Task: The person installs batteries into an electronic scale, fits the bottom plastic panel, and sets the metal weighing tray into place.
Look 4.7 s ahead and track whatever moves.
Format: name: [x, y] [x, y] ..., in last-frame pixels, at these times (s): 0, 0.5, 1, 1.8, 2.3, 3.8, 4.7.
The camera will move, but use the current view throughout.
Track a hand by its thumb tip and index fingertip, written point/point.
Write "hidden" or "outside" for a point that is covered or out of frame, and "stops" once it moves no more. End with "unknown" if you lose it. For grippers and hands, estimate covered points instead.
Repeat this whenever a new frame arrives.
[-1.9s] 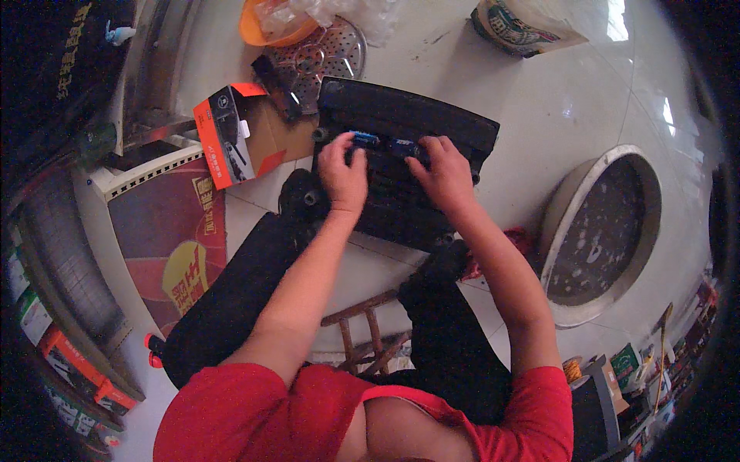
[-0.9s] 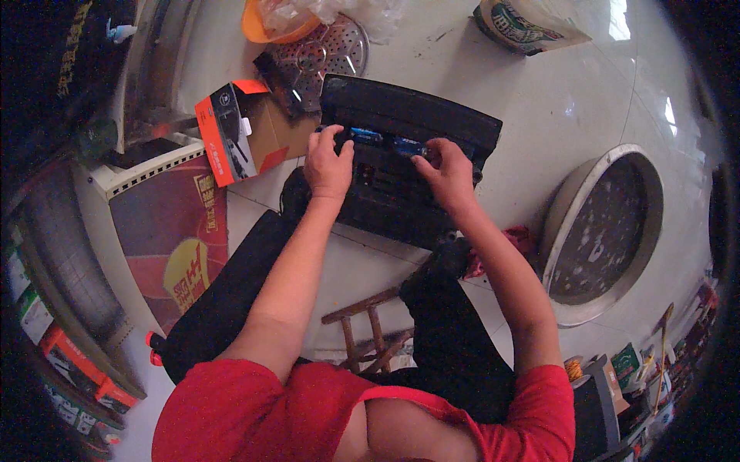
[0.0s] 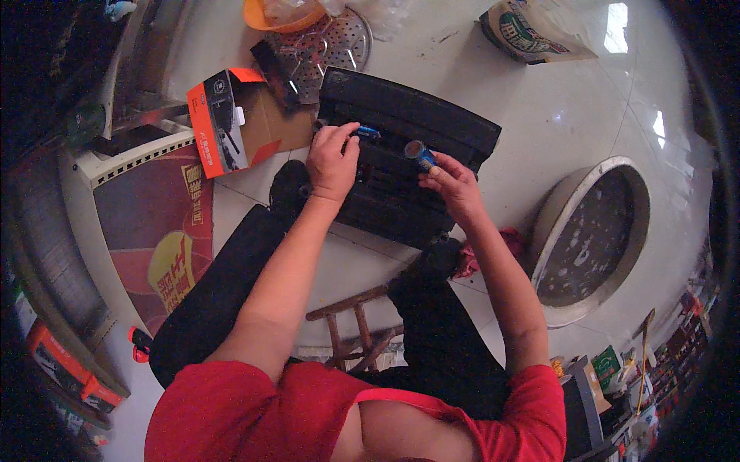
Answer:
blue D-cell battery: [421, 156] [426, 166] [456, 196] [448, 210] [445, 208] [414, 185] [466, 213]
blue D-cell battery: hidden [423, 151] [423, 151] [423, 151] [423, 151] [405, 149] [432, 172]
left hand: [353, 140]/[355, 127] [393, 150]/[397, 135] [446, 195]/[456, 179] [454, 199]/[453, 195] [438, 191]/[437, 184] [389, 145]/[387, 146] [431, 192]/[432, 127]
right hand: [432, 168]/[427, 155] [436, 175]/[427, 156] [458, 194]/[438, 172] [456, 218]/[440, 200] [458, 218]/[443, 197] [426, 187]/[419, 161] [461, 226]/[468, 196]

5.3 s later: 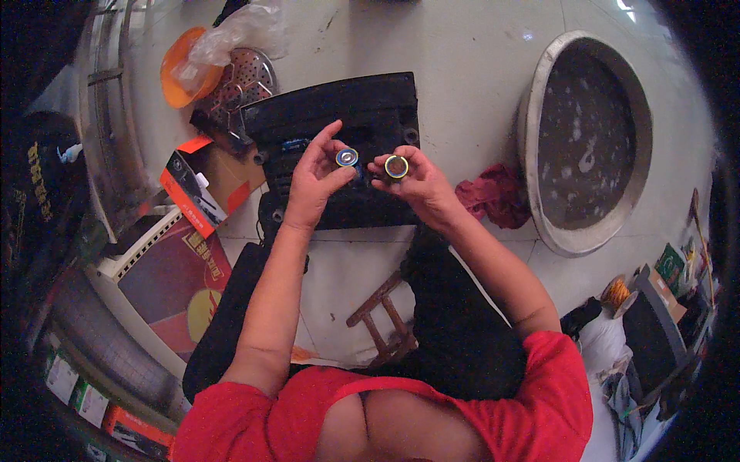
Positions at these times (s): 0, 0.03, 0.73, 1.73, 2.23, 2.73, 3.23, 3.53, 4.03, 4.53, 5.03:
blue D-cell battery: [395, 169] [395, 168] [363, 173] [342, 154] [348, 156] [357, 153] [359, 202] [290, 251] [179, 388] [212, 388] [215, 376]
blue D-cell battery: [295, 144] [295, 144] [295, 144] [313, 144] [315, 143] [295, 147] [341, 197] [287, 230] [160, 370] [201, 380] [207, 370]
blue D-cell battery: [347, 159] [348, 159] [282, 192] [311, 174] [299, 162] [271, 161] [324, 207] [270, 277] [158, 390] [194, 392] [198, 399]
left hand: [353, 172]/[338, 125] [351, 172]/[340, 127] [285, 165]/[277, 156] [328, 169]/[323, 153] [317, 161]/[301, 138] [296, 154]/[287, 139] [348, 207]/[348, 190] [270, 235]/[287, 214] [151, 395]/[150, 368] [194, 393]/[193, 382] [201, 375]/[205, 372]
right hand: [392, 186]/[395, 153] [392, 186]/[394, 153] [350, 190]/[341, 166] [334, 162]/[324, 145] [336, 165]/[326, 141] [345, 162]/[333, 139] [358, 166]/[340, 183] [347, 192]/[318, 205] [490, 220]/[473, 217] [500, 226]/[493, 213] [500, 229]/[496, 214]

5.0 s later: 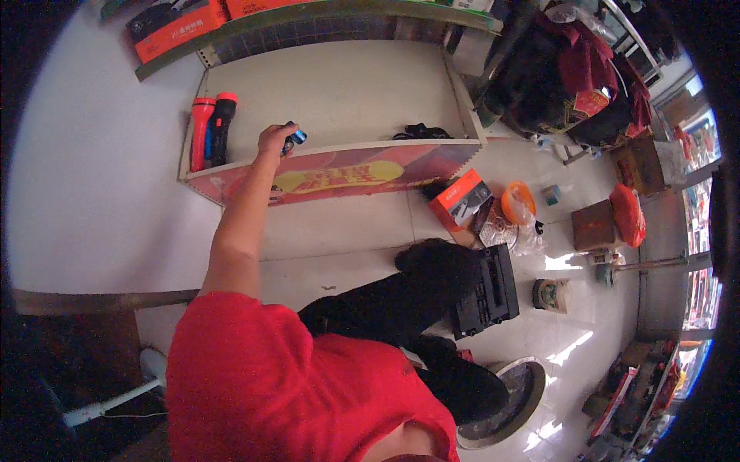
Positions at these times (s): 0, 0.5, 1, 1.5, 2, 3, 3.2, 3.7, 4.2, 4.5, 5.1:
blue D-cell battery: [287, 144] [305, 156] [332, 173] [430, 298] [435, 345] [461, 369] [462, 367] [464, 360] [463, 356] [460, 341] [466, 349]
blue D-cell battery: [297, 136] [301, 134] [360, 162] [441, 266] [447, 319] [454, 349] [454, 349] [456, 343] [454, 342] [450, 327] [459, 336]
blue D-cell battery: [349, 146] [346, 150] [343, 154] [404, 279] [421, 333] [419, 294] [403, 256] [362, 203] [294, 159] [265, 133] [261, 135]
left hand: [297, 126]/[292, 131] [302, 125]/[294, 130] [327, 138]/[351, 148] [417, 303]/[437, 281] [426, 351]/[455, 336] [441, 279]/[448, 269] [408, 237]/[419, 236] [361, 187]/[374, 187] [300, 145]/[301, 141] [263, 134]/[260, 120] [259, 137]/[256, 119]
right hand: [486, 371]/[482, 369] [489, 377]/[485, 376] [500, 402]/[502, 398] [445, 333]/[460, 305] [414, 345]/[453, 320] [442, 356]/[463, 342] [445, 355]/[464, 341] [450, 352]/[469, 339] [445, 347]/[465, 334] [443, 333]/[461, 320] [454, 342]/[463, 334]

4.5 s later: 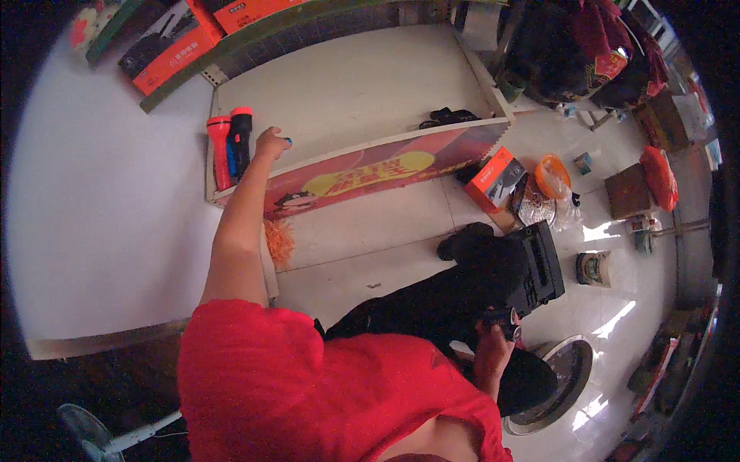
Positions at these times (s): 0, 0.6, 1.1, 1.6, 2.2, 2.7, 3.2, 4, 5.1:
blue D-cell battery: [509, 330] [515, 333] [522, 344] [529, 357] [535, 352] [542, 346] [553, 333] [553, 198] [511, 224]
blue D-cell battery: [498, 316] [507, 324] [512, 324] [494, 329] [494, 319] [503, 316] [503, 286] [515, 166] [485, 219]
left hand: [284, 143]/[278, 129] [280, 147]/[275, 129] [376, 199]/[377, 187] [497, 346]/[506, 318] [500, 328]/[502, 319] [511, 327]/[515, 319] [517, 279]/[526, 280] [526, 170]/[526, 172] [492, 225]/[490, 225]
right hand: [491, 324]/[509, 308] [503, 331]/[512, 321] [510, 329]/[514, 315] [490, 342]/[498, 323] [490, 340]/[515, 318] [501, 347]/[531, 322] [532, 370]/[537, 354] [574, 337]/[572, 331] [533, 323]/[520, 323]

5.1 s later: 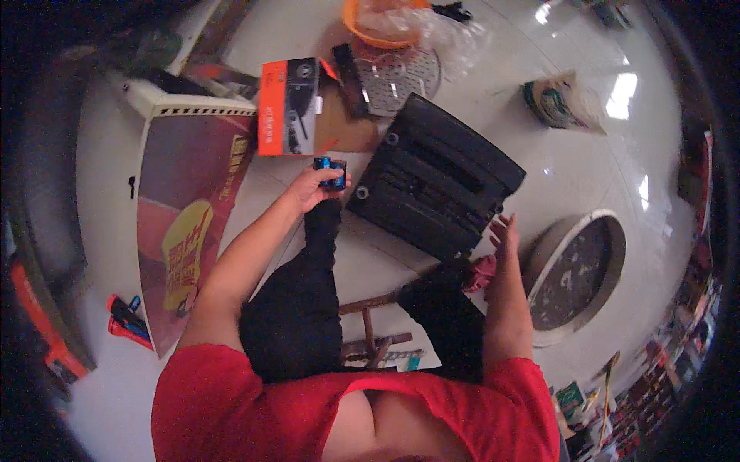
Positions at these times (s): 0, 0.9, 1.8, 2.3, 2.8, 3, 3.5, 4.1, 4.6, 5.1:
electronic scale with black underside: [437, 179] [437, 179] [418, 177] [429, 183] [427, 182] [429, 186] [431, 188] [466, 185] [468, 214] [452, 206]
blue D-cell battery: [336, 174] [475, 260] [499, 241] [514, 243] [529, 246] stops
blue D-cell battery: [323, 170] [452, 248] hidden hidden hidden hidden hidden hidden hidden hidden
left hand: [336, 172]/[339, 166] [448, 280]/[461, 223] [375, 138]/[352, 116] [396, 141]/[383, 127] [391, 143]/[378, 127] [397, 146]/[388, 127] [400, 135]/[371, 115] [396, 166]/[423, 116] [409, 175]/[432, 141] [387, 163]/[406, 135]
right hand: [512, 213]/[498, 215] [454, 255]/[445, 241] [489, 237]/[498, 237] [497, 212]/[488, 201] [495, 207]/[484, 198] [498, 210]/[486, 199] [513, 207]/[488, 203] [539, 222]/[531, 215] [559, 243]/[539, 221] [523, 248]/[504, 236]

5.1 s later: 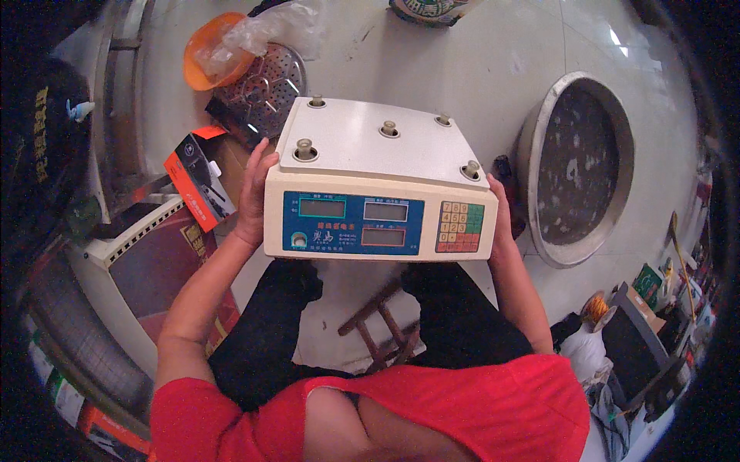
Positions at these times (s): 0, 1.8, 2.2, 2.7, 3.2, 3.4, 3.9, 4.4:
electronic scale with black underside: [379, 179] outside outside outside outside outside [206, 461] [223, 444]

